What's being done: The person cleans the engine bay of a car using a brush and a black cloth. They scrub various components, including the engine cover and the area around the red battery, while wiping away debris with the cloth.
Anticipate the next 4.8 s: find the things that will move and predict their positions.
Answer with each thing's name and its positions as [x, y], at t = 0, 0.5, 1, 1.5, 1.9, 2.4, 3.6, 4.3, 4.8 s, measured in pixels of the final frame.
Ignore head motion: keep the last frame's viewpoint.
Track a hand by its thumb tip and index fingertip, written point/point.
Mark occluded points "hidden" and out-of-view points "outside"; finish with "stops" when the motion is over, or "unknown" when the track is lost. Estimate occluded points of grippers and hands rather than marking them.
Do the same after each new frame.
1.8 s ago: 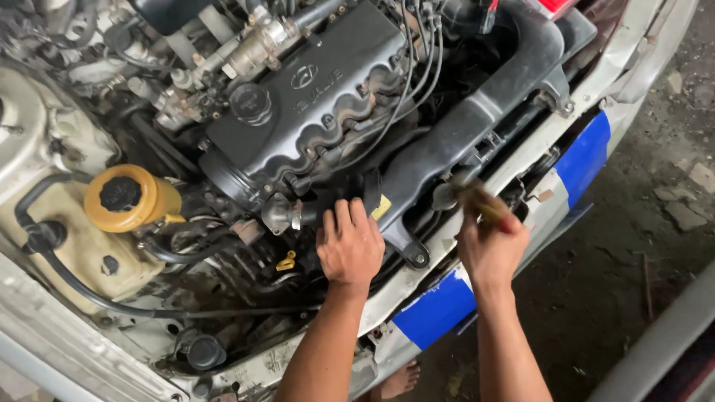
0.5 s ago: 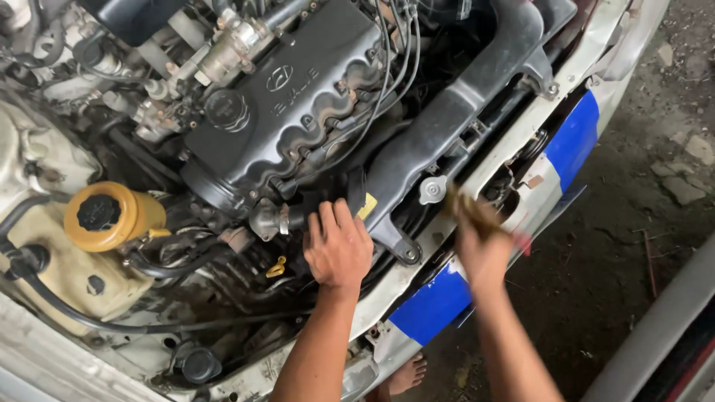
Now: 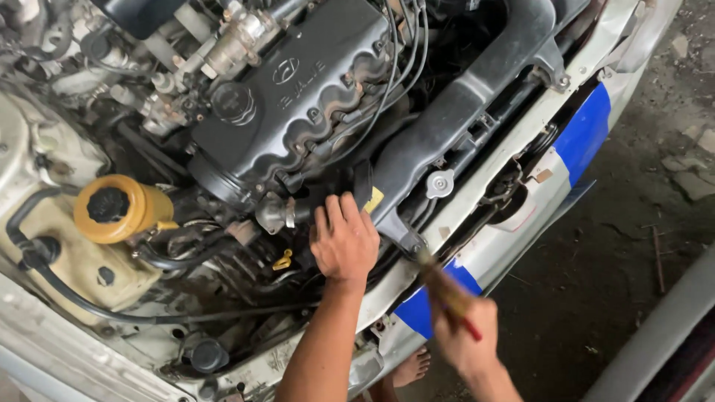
yellow paintbrush with red tip: [447, 293] [423, 316] [480, 293] [476, 229] [503, 181] [506, 150] stops
black cloth: [342, 188] [338, 196] [334, 206] [362, 218] [349, 232] [372, 202] [376, 228] [371, 223] [365, 243]
left hand: [353, 205]/[350, 208] [357, 210]/[349, 213] [360, 223]/[347, 218] [382, 240]/[382, 206] [382, 249]/[379, 214] [403, 220]/[400, 186] [386, 244]/[367, 208] [378, 255]/[350, 227] [383, 260]/[363, 226]
right hand: [431, 288]/[423, 269] [413, 315]/[406, 288] [470, 265]/[485, 250] [475, 207]/[504, 191] [493, 155]/[508, 145] [488, 164]/[525, 120] [499, 148]/[527, 116] [497, 148]/[527, 114] [496, 147]/[522, 121]

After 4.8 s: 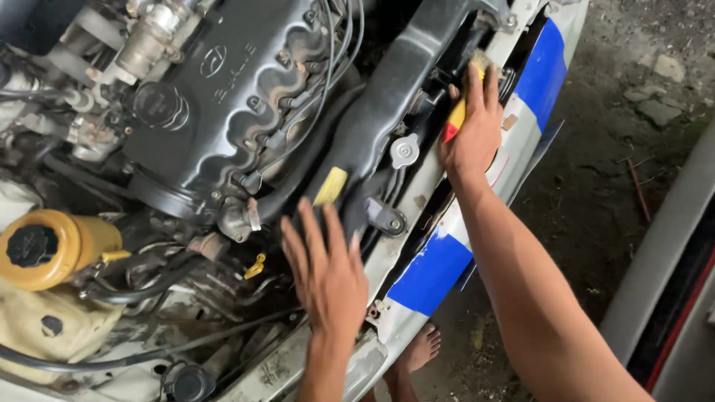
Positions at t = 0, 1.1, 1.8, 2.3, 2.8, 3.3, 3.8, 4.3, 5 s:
yellow paintbrush with red tip: [465, 98] [463, 97] [464, 96] [461, 99] [462, 96] [467, 95] [465, 94] [463, 90] [424, 66]
black cloth: [333, 223] [350, 200] [394, 167] [397, 169] [392, 163] [412, 161] [408, 170] [335, 201] [303, 107]
left hand: [356, 238]/[327, 206] [403, 214]/[392, 180] [442, 156]/[431, 131] [427, 182]/[430, 159] [433, 154]/[430, 133] [432, 193]/[417, 159] [417, 183]/[412, 156] [355, 206]/[326, 191] [318, 112]/[299, 110]
right hand: [451, 95]/[472, 62] [453, 91]/[472, 61] [456, 98]/[471, 65] [453, 91]/[472, 63] [454, 88]/[473, 68] [455, 85]/[475, 58] [457, 84]/[474, 58] [456, 79]/[472, 54] [410, 42]/outside

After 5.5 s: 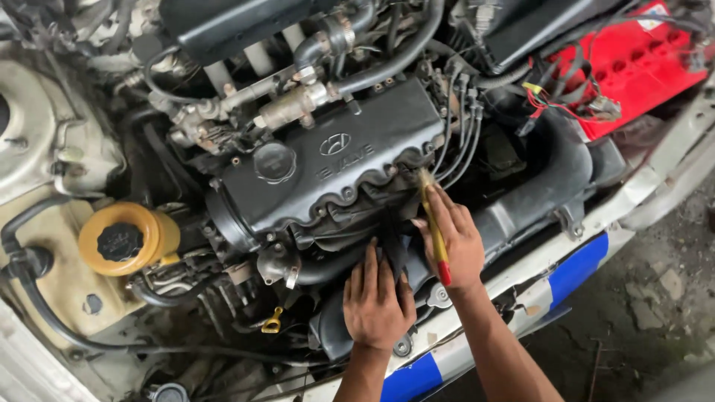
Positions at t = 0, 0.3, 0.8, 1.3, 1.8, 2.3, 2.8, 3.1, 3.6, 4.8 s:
yellow paintbrush with red tip: [435, 227] [433, 224] [442, 234] [431, 213] [434, 194] [431, 202] [363, 235] [430, 189] [353, 238] [382, 201]
black cloth: [389, 248] [381, 247] [312, 294] [309, 291] [298, 284] [302, 288] [306, 287] [304, 283] [304, 283] [296, 287]
left hand: [403, 275]/[381, 250] [397, 272]/[383, 258] [333, 297]/[334, 291] [335, 289]/[332, 284] [331, 287]/[328, 282] [333, 289]/[328, 285] [337, 284]/[326, 284] [339, 281]/[328, 283] [334, 285]/[327, 284] [327, 288]/[308, 283]
right hand: [418, 220]/[430, 188] [417, 217]/[429, 189] [424, 221]/[422, 203] [417, 218]/[423, 219] [421, 213]/[444, 210] [425, 214]/[428, 210] [363, 262]/[355, 256] [419, 211]/[404, 212] [364, 263]/[352, 260] [370, 222]/[395, 221]

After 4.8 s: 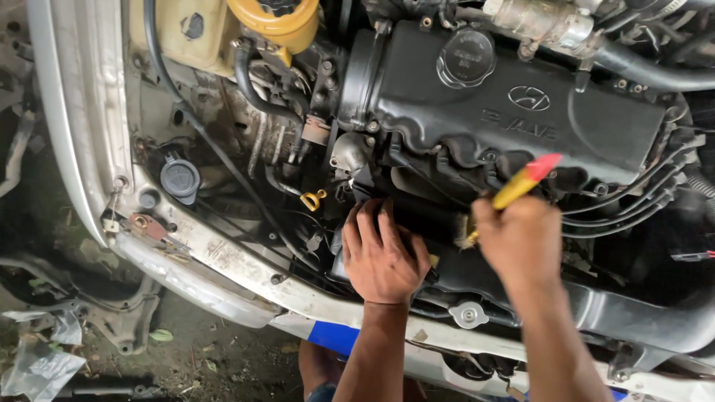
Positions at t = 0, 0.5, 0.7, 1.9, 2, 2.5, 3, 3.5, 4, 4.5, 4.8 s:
yellow paintbrush with red tip: [507, 198] [501, 207] [431, 157] [424, 188] [444, 178] [398, 183] [427, 206] [456, 212] [453, 198] [476, 203] [531, 245]
black cloth: [378, 199] [378, 202] [368, 207] [373, 208] [367, 210] [376, 225] [377, 225] [383, 225] [372, 217] stops
left hand: [405, 228]/[392, 206] [408, 235]/[392, 215] [406, 235]/[385, 206] [410, 235]/[380, 213] [410, 236]/[377, 217] [411, 235]/[367, 214] [407, 236]/[368, 216] [414, 239]/[369, 212] stops
right hand: [477, 205]/[497, 226] [473, 215]/[488, 231] [403, 172]/[417, 184] [396, 186]/[388, 176] [410, 179]/[401, 169] [379, 213]/[365, 201] [405, 224]/[391, 214] [430, 230]/[410, 212] [421, 219]/[403, 205] [433, 212]/[416, 204] [484, 247]/[481, 247]

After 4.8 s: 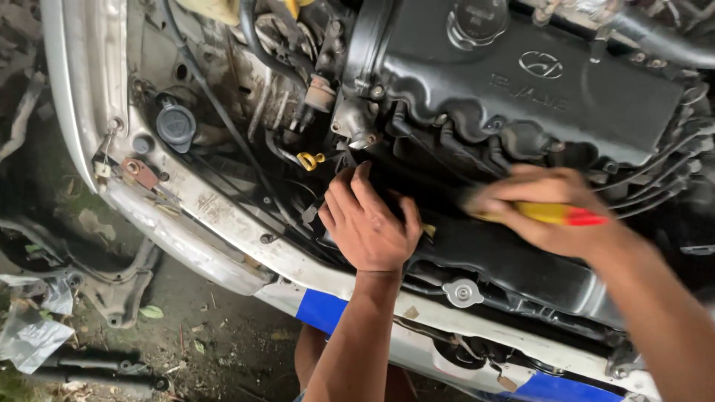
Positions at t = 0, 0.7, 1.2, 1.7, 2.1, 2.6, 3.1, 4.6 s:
yellow paintbrush with red tip: [530, 210] [607, 248] [607, 248] [601, 242] [590, 239] [578, 237] stops
black cloth: [366, 172] [374, 184] [558, 213] [542, 205] [401, 181] [388, 176] [380, 139] [515, 197]
left hand: [400, 191]/[368, 168] [394, 193]/[353, 173] [557, 235]/[557, 226] [572, 258]/[548, 248] [448, 219]/[448, 204] [401, 194]/[394, 184] [382, 172]/[392, 160] [528, 219]/[539, 204]
right hand: [480, 210]/[477, 212] [591, 218]/[607, 217] [589, 212]/[601, 223] [585, 207]/[596, 222] [575, 210]/[587, 225] [568, 206]/[578, 224] [570, 203]/[580, 227] [568, 202]/[577, 221]

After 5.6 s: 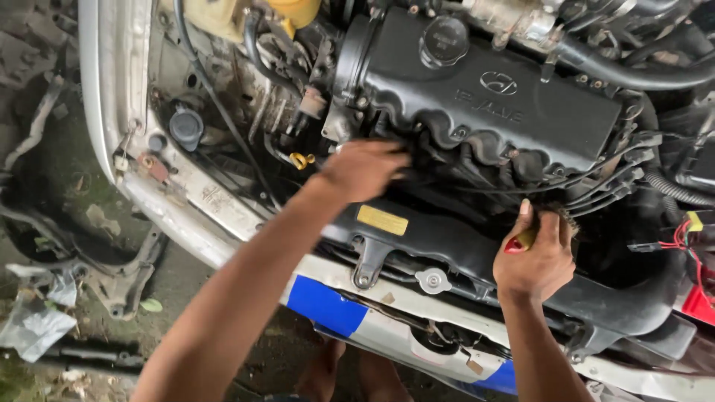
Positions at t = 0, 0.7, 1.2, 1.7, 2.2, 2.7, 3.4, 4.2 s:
black cloth: [397, 168] [368, 169] [346, 109] [344, 136] [318, 116] [330, 115] [333, 102] [339, 107]
left hand: [401, 175]/[410, 164] [366, 179]/[376, 172] [356, 134]/[354, 118] [364, 151]/[373, 137] [325, 117]/[306, 118] [335, 124]/[335, 137] [371, 134]/[354, 134] [372, 127]/[335, 110]

